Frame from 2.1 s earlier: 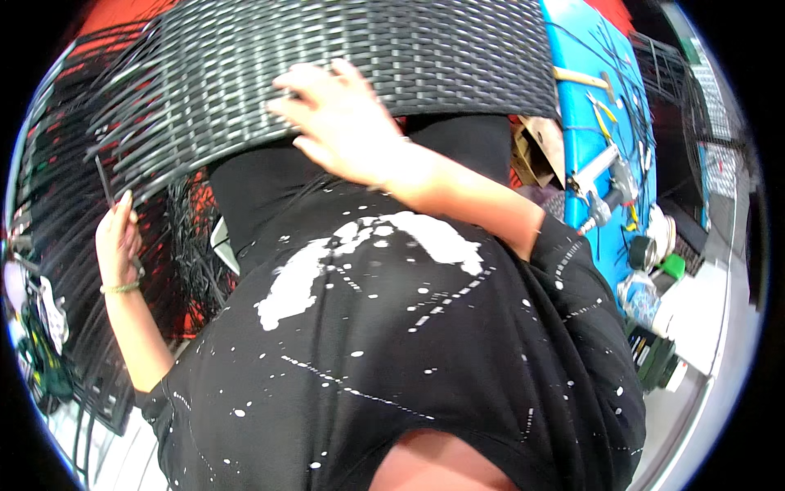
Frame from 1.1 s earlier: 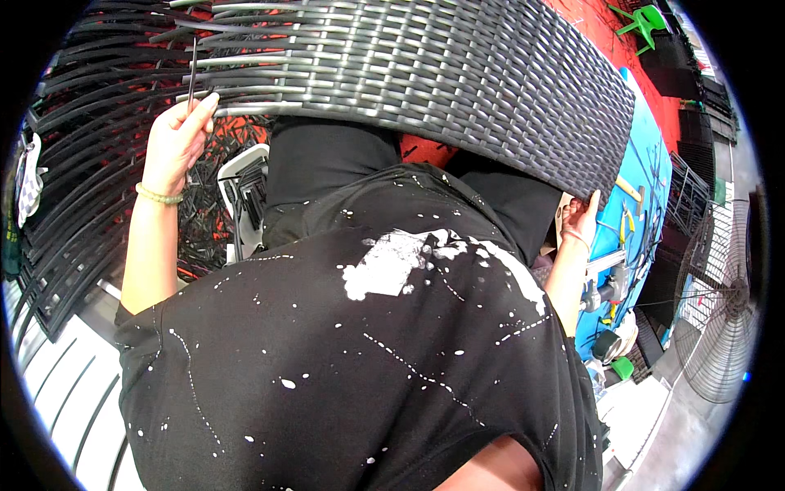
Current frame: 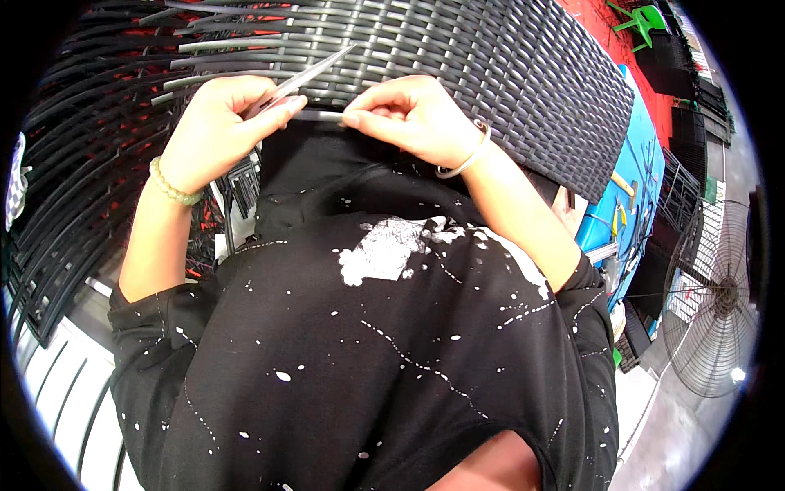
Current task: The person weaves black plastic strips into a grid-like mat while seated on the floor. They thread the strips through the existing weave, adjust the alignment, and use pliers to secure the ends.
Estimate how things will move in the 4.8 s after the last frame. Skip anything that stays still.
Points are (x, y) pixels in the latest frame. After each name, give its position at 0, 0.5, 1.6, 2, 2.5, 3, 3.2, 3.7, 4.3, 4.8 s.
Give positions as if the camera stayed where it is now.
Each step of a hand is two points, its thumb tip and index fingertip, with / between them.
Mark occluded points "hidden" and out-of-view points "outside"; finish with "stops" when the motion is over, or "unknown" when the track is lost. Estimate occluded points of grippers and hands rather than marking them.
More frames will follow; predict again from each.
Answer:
pointed metal weaving tool: (288, 86) (281, 114) (289, 108) (283, 107) (293, 95) (289, 104) (291, 103) (286, 104) (288, 106) (260, 114)
left hand: (289, 106)/(271, 119) (273, 125)/(264, 113) (285, 119)/(278, 104) (281, 117)/(266, 107) (285, 106)/(271, 93) (285, 115)/(282, 102) (283, 115)/(281, 102) (277, 115)/(278, 103) (280, 117)/(280, 106) (254, 126)/(254, 118)
right hand: (347, 119)/(343, 117) (361, 124)/(376, 130) (354, 106)/(367, 116) (355, 108)/(370, 117) (353, 104)/(370, 113) (350, 102)/(366, 113) (349, 99)/(361, 107) (339, 100)/(353, 106) (351, 102)/(363, 100) (345, 116)/(359, 106)

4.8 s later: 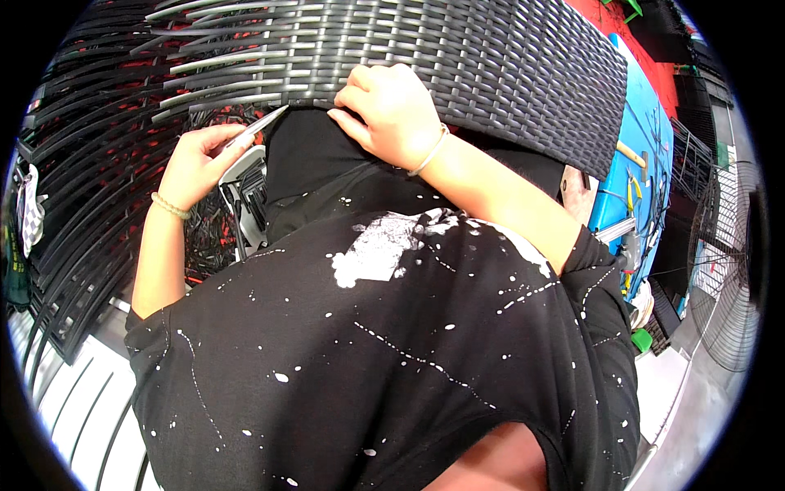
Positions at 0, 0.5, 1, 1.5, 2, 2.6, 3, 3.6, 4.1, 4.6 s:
black woven wicker panel: (423, 55) (426, 56) (425, 57) (423, 54) (418, 54) (419, 49) (419, 47) (401, 40) (400, 31) (398, 25)
pointed metal weaving tool: (254, 129) (262, 126) (254, 97) (258, 92) (249, 94) (236, 82) (157, 126) (190, 103) (174, 102) (208, 102)
left hand: (249, 141)/(249, 133) (257, 141)/(250, 129) (272, 112)/(272, 111) (280, 101)/(280, 115) (275, 104)/(276, 113) (261, 103)/(261, 109) (186, 125)/(188, 129) (209, 108)/(219, 113) (203, 117)/(212, 121) (230, 110)/(237, 113)
right hand: (333, 119)/(346, 108) (328, 99)/(337, 92) (320, 98)/(328, 94) (309, 108)/(316, 100) (310, 104)/(314, 100) (307, 116)/(308, 84) (323, 118)/(317, 84) (330, 116)/(322, 86) (318, 113)/(311, 88) (287, 108)/(301, 115)

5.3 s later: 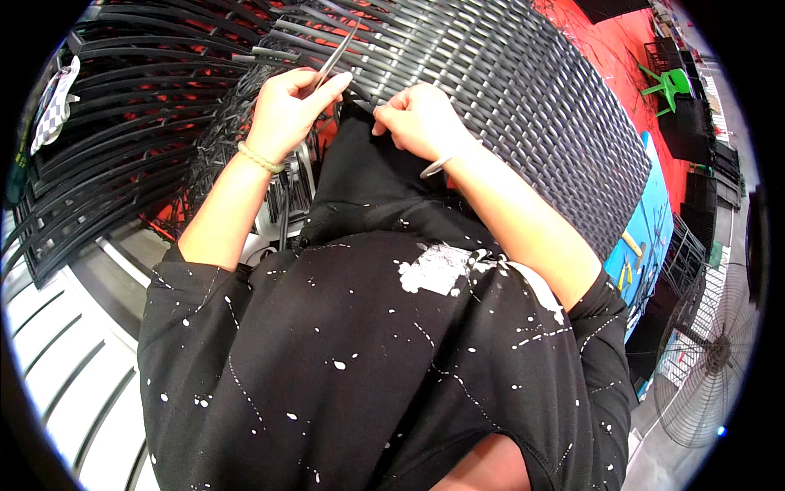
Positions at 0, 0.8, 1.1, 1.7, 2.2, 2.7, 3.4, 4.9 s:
black woven wicker panel: (491, 83) (484, 91) (487, 90) (484, 86) (490, 86) (487, 91) (483, 86) (514, 119)
pointed metal weaving tool: (331, 64) (328, 68) (335, 63) (316, 77) (353, 47) (331, 49) (320, 59) (186, 100)
left hand: (347, 82)/(336, 96) (343, 88)/(339, 95) (346, 80)/(335, 95) (333, 96)/(334, 88) (359, 73)/(350, 81) (342, 75)/(336, 83) (338, 85)/(336, 86) (197, 69)/(195, 88)
right hand: (375, 115)/(381, 131) (363, 103)/(366, 122) (363, 102)/(362, 125) (363, 101)/(370, 119) (373, 96)/(374, 118) (358, 95)/(371, 113) (352, 91)/(373, 93) (552, 206)/(584, 191)

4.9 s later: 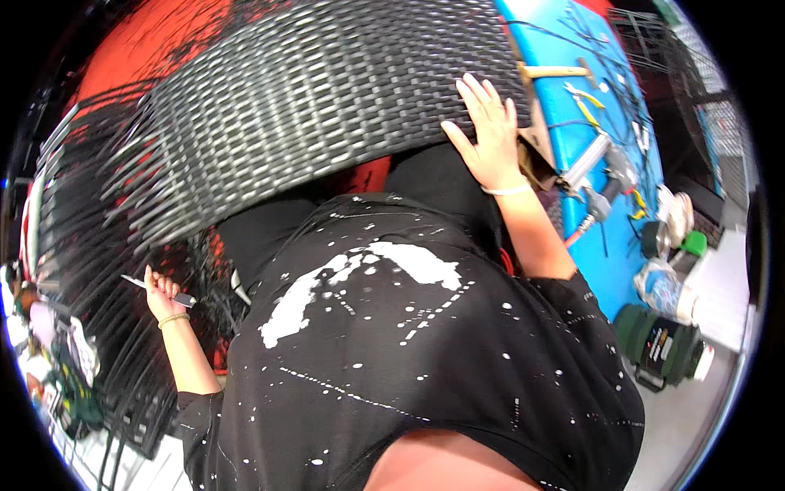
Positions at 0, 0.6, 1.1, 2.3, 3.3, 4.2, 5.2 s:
black woven wicker panel: (331, 104) (417, 68) (381, 88) (314, 95) (333, 87) (235, 151) (234, 109)
pointed metal weaving tool: (157, 290) (247, 159) (552, 122) (602, 95) stops
left hand: (146, 267)/(155, 278) (216, 139)/(265, 143) (328, 198)/(341, 188) (132, 196)/(137, 192) (119, 141)/(130, 163) (96, 234)/(111, 253) (51, 154)/(58, 180)
right hand: (440, 128)/(455, 85) (364, 193)/(354, 161) (552, 115)/(535, 108) (525, 50)/(506, 57) (479, 32)/(481, 35) (363, 116)/(391, 57) (441, 66)/(436, 52)

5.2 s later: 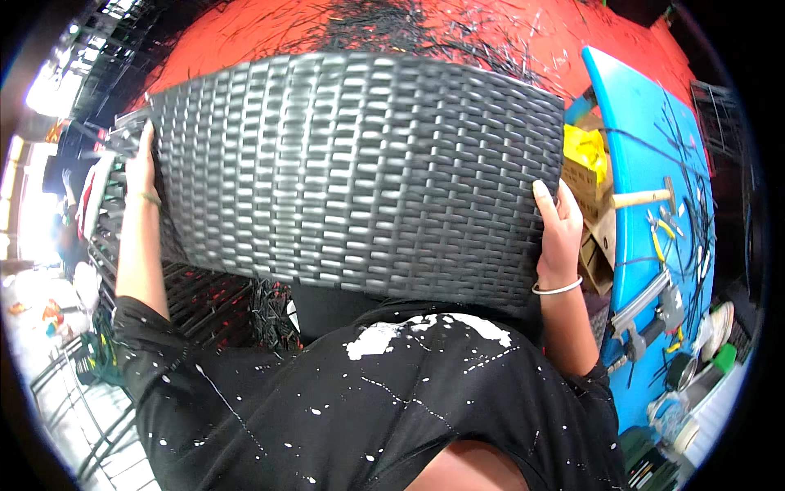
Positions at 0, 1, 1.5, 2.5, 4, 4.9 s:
black woven wicker panel: (350, 178) (369, 137) (344, 142) (370, 193) (363, 194) (350, 197)
left hand: (148, 126)/(151, 147) (299, 201)/(301, 195) (257, 195)/(266, 184) (180, 143)/(176, 121) (323, 211)/(318, 194) (470, 215)/(458, 205)
right hand: (534, 183)/(535, 164) (501, 153)/(502, 112) (417, 115)/(408, 99) (550, 202)/(541, 179) (493, 244)/(488, 213) (526, 212)/(508, 215)

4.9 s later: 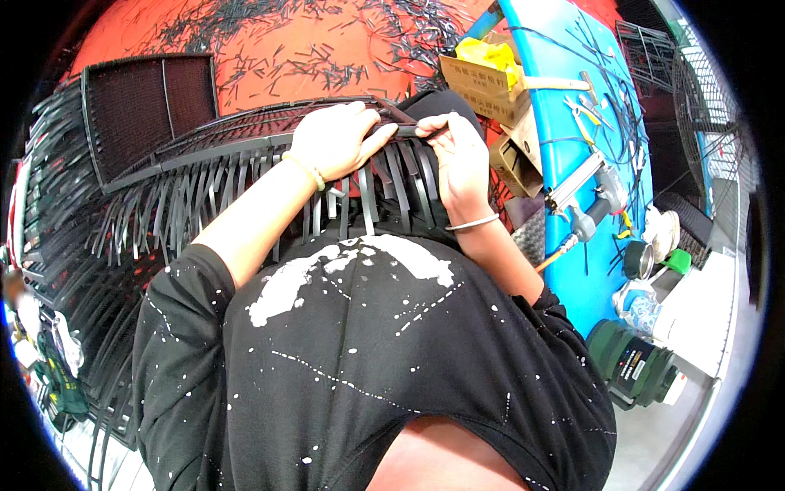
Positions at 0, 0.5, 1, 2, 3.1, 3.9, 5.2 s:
black woven wicker panel: (245, 145) (238, 143) (250, 143) (246, 144) (263, 149) (260, 144) (267, 133)
left hand: (387, 133)/(370, 125) (398, 139)/(368, 133) (397, 140)/(366, 138) (400, 142)/(367, 136) (387, 168)/(397, 157) (380, 140)/(387, 127) (381, 142)/(385, 129)
right hand: (452, 118)/(432, 124) (448, 133)/(443, 156) (440, 168)/(448, 162) (435, 127)/(438, 159) (418, 166)/(413, 160) (406, 162)/(408, 174) (405, 161)/(404, 176)

